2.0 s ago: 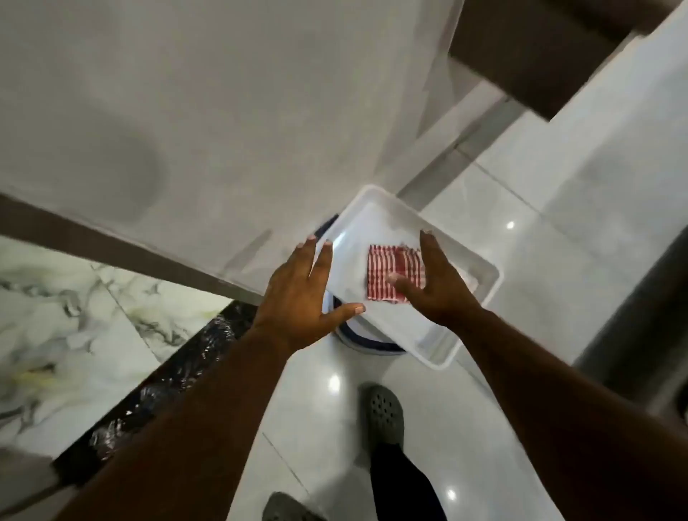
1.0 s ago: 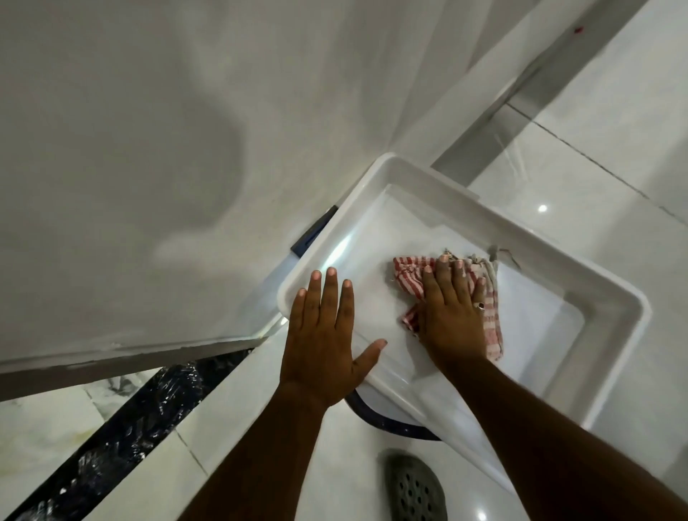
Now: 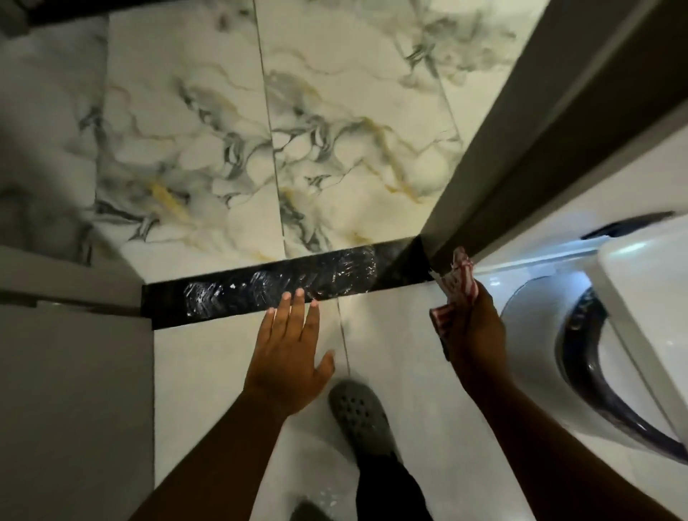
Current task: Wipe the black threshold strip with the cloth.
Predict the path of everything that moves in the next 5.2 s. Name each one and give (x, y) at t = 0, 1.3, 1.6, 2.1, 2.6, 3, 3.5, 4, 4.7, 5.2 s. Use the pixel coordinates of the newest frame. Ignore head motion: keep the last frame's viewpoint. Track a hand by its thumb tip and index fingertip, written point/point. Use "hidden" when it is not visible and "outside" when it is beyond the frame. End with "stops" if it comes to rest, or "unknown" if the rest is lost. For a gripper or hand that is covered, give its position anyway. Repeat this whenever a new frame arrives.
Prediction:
red and white striped cloth: (455, 295) (365, 301) (398, 263) (381, 273) (370, 272) (388, 263) (364, 276) (320, 293) (307, 289) (295, 293)
left hand: (334, 350)/(313, 301) (306, 332)/(270, 328) (305, 331)/(270, 328) (304, 333)/(267, 326) (299, 336)/(263, 322) (296, 340)/(262, 322) (259, 350)/(220, 340) stops
right hand: (458, 299)/(456, 284) (354, 322)/(348, 298) (385, 255)/(404, 244) (365, 289)/(368, 264) (350, 280)/(364, 258) (372, 256)/(397, 245) (348, 288)/(355, 266) (312, 316)/(305, 291) (298, 304)/(295, 280) (291, 313)/(278, 292)

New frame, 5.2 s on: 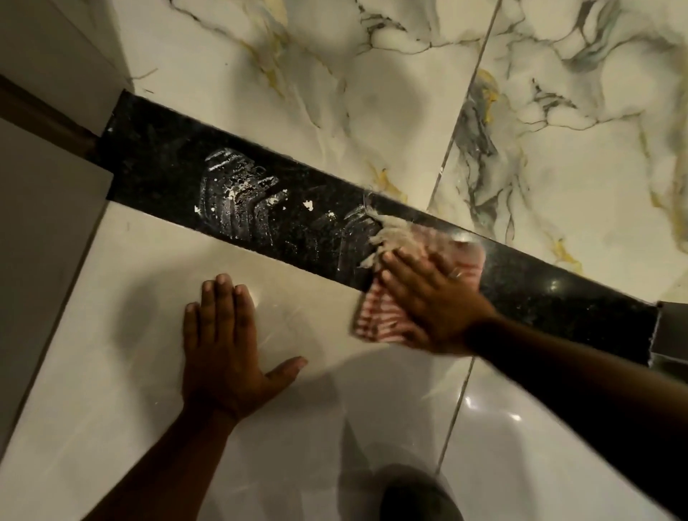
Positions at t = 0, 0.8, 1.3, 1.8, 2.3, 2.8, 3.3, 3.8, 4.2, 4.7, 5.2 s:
red and white striped cloth: (419, 285) (435, 297) (441, 243) (428, 246) (348, 270) (289, 178) (198, 176) (327, 193) (177, 151) (186, 136) (309, 186)
left hand: (298, 352)/(238, 287) (242, 323)/(155, 277) (240, 325)/(156, 275) (239, 327)/(160, 274) (240, 328)/(160, 276) (242, 331)/(160, 281) (242, 332)/(161, 278) (243, 330)/(166, 277) (244, 330)/(165, 270) (243, 333)/(162, 274) (244, 330)/(161, 274)
right hand: (392, 316)/(386, 262) (388, 313)/(416, 268) (397, 220)/(446, 206) (387, 246)/(426, 211) (311, 303)/(329, 253) (253, 194)/(267, 150) (162, 212)/(158, 158) (277, 174)/(331, 159) (132, 198)/(124, 149) (126, 165)/(130, 113) (256, 177)/(295, 149)

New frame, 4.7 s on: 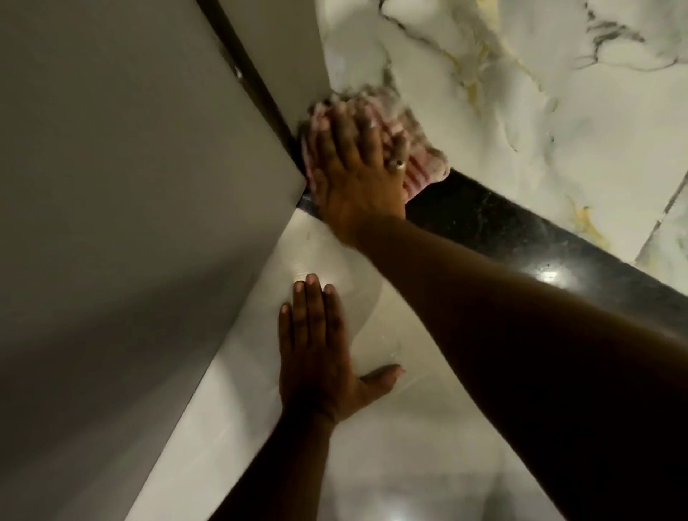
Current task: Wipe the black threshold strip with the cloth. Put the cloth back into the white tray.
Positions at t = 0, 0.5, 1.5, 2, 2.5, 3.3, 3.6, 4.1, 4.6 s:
red and white striped cloth: (371, 153) (491, 219) outside outside outside outside outside hidden hidden
left hand: (395, 361)/(323, 286) (396, 359)/(323, 285) (416, 370)/(354, 291) (538, 440)/(477, 342) (550, 460)/(519, 353) (601, 463)/(579, 357) (607, 473)/(583, 361) unknown
right hand: (313, 177)/(324, 125) (435, 203)/(480, 176) (638, 291)/(667, 253) outside outside outside outside unknown

